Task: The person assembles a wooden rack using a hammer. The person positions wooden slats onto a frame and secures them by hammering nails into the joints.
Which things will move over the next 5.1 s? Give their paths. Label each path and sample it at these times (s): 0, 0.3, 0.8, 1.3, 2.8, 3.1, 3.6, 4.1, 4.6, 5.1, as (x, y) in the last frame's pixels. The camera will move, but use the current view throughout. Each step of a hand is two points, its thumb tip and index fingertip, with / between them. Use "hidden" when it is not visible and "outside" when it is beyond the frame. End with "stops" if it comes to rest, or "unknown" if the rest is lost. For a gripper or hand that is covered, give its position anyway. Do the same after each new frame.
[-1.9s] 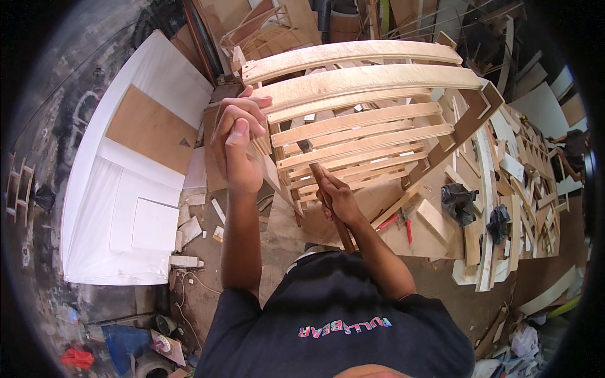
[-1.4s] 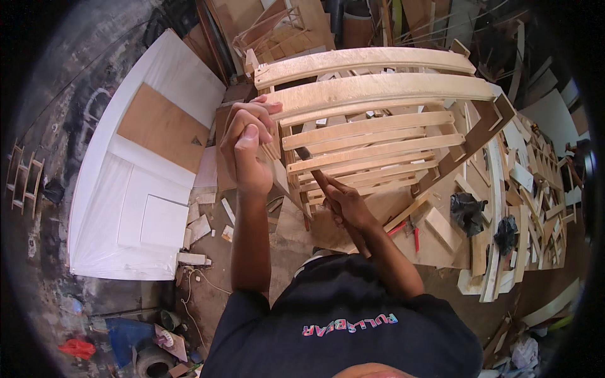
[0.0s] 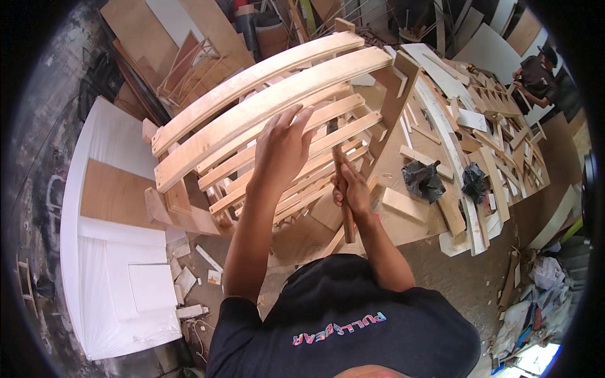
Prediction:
claw hammer with wooden handle: (341, 178) (346, 173) (351, 173) (357, 174) (368, 177) (383, 205) (426, 229) (447, 195) (443, 186) (443, 142)
light plywood slat: (276, 138) (286, 138) (284, 139) (288, 136) (297, 123) (306, 121) (305, 128) stops
left hand: (311, 133)/(307, 113) (312, 132)/(308, 114) (312, 133)/(312, 118) (316, 130)/(315, 115) (323, 127)/(308, 102) (331, 131)/(326, 102) (328, 129)/(324, 106) (327, 124)/(321, 105) (328, 128)/(323, 110) (331, 133)/(324, 113)
right hand: (344, 165)/(337, 157) (350, 159)/(343, 152) (355, 162)/(345, 155) (359, 165)/(352, 154) (370, 169)/(365, 159) (382, 209)/(382, 190) (425, 230)/(428, 219) (449, 196)/(452, 180) (444, 186)/(446, 172) (436, 146)/(437, 130)

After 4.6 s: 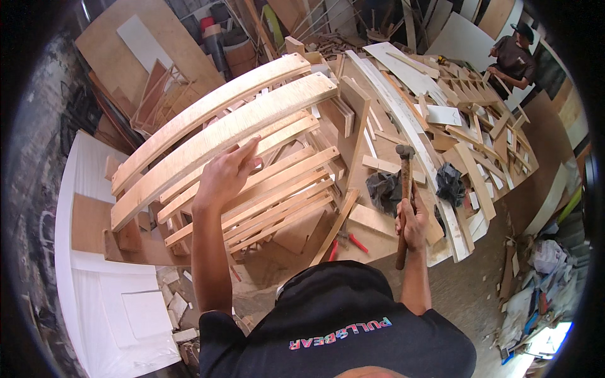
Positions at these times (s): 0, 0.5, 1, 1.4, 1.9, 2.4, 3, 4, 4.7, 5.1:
claw hammer with wooden handle: (406, 198) (397, 151) (387, 140) (393, 158) (393, 163) (390, 159) (391, 151) (389, 153) (387, 158) (382, 155)
right hand: (405, 199)/(408, 182) (388, 157)/(389, 137) (372, 134)/(370, 130) (368, 133)/(371, 141) (370, 132)/(373, 143) (369, 136)/(365, 133) (370, 133)/(366, 126) (363, 136)/(359, 121) stops

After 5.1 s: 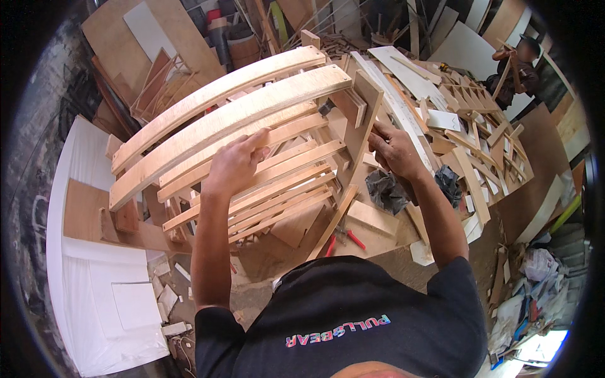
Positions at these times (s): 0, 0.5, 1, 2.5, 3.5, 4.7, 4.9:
claw hammer with wooden handle: (386, 151) (385, 138) (381, 129) (266, 302) (207, 326) (136, 226) (140, 231)
light plywood slat: (241, 151) (242, 149) (241, 149) (246, 164) stops
left hand: (267, 150)/(264, 133) (266, 152)/(272, 131) (267, 151)/(274, 130) (185, 192)/(181, 178) (177, 186)/(172, 166) (176, 176)/(188, 179) (178, 176)/(189, 180)
right hand: (370, 136)/(366, 121) (374, 136)/(373, 112) (377, 125)/(371, 112) (263, 297)/(267, 295) (203, 321)/(209, 322) (138, 231)/(133, 219) (142, 233)/(142, 220)

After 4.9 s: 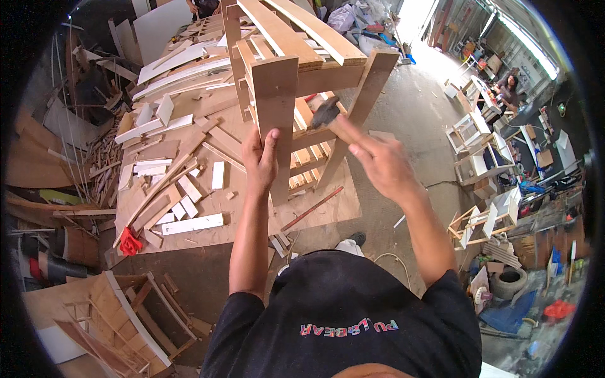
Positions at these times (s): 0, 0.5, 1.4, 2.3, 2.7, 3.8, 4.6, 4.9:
claw hammer with wooden handle: (354, 140) (352, 144) (346, 130) (347, 201) (386, 189) (346, 104) (306, 131) (304, 122)
left hand: (272, 129)/(274, 126) (265, 132)/(268, 121) (258, 129)/(261, 120) (258, 148)/(248, 141) (289, 168)/(260, 170) (331, 143)/(327, 140) (373, 78)/(335, 110) (373, 85)/(335, 105)
right hand: (355, 145)/(345, 112) (350, 148)/(343, 115) (342, 147)/(330, 115) (344, 209)/(342, 181) (385, 194)/(377, 180) (346, 102)/(331, 105) (288, 131)/(296, 141) (287, 121)/(296, 130)

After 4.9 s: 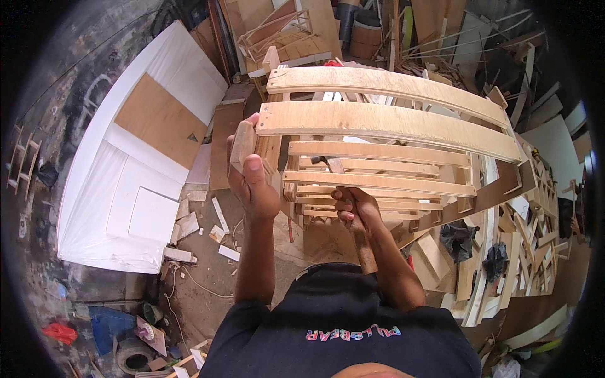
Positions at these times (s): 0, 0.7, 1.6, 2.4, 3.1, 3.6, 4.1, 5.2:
claw hammer with wooden handle: (348, 203) (352, 206) (384, 259) (355, 161) (347, 138) (343, 137) (346, 143) (341, 130)
left hand: (246, 154)/(255, 121) (240, 153)/(248, 116) (291, 148)/(291, 136) (285, 145)/(281, 132) (252, 156)/(257, 143) (244, 161)/(253, 146) (270, 169)/(262, 168) (268, 168)/(264, 178)
right hand: (353, 183)/(339, 186) (354, 181)/(346, 187) (384, 264)/(379, 233) (334, 144)/(333, 160) (340, 138)/(332, 124) (324, 143)/(309, 124) (326, 142)/(306, 128) (320, 133)/(301, 120)

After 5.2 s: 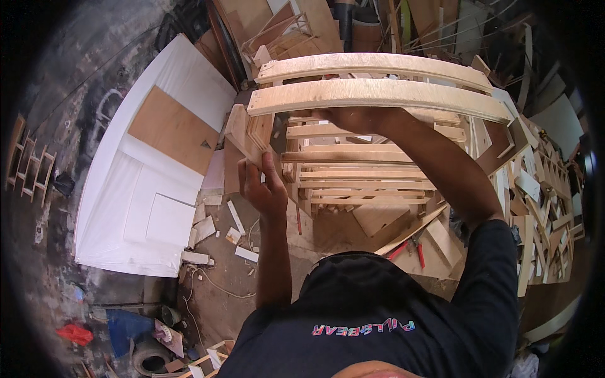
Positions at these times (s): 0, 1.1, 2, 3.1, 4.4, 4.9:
claw hammer with wooden handle: (331, 115) (337, 135) (333, 145) (334, 135) (382, 254) (412, 277)
left hand: (267, 154)/(264, 164) (286, 178)/(284, 168) (286, 183)/(282, 176) (286, 184)/(283, 175) (342, 253)/(338, 245) (370, 261)/(374, 248)
right hand: (311, 119)/(294, 110) (329, 148)/(311, 136) (321, 146)/(305, 136) (321, 146)/(302, 139) (378, 259)/(383, 239) (407, 284)/(419, 268)

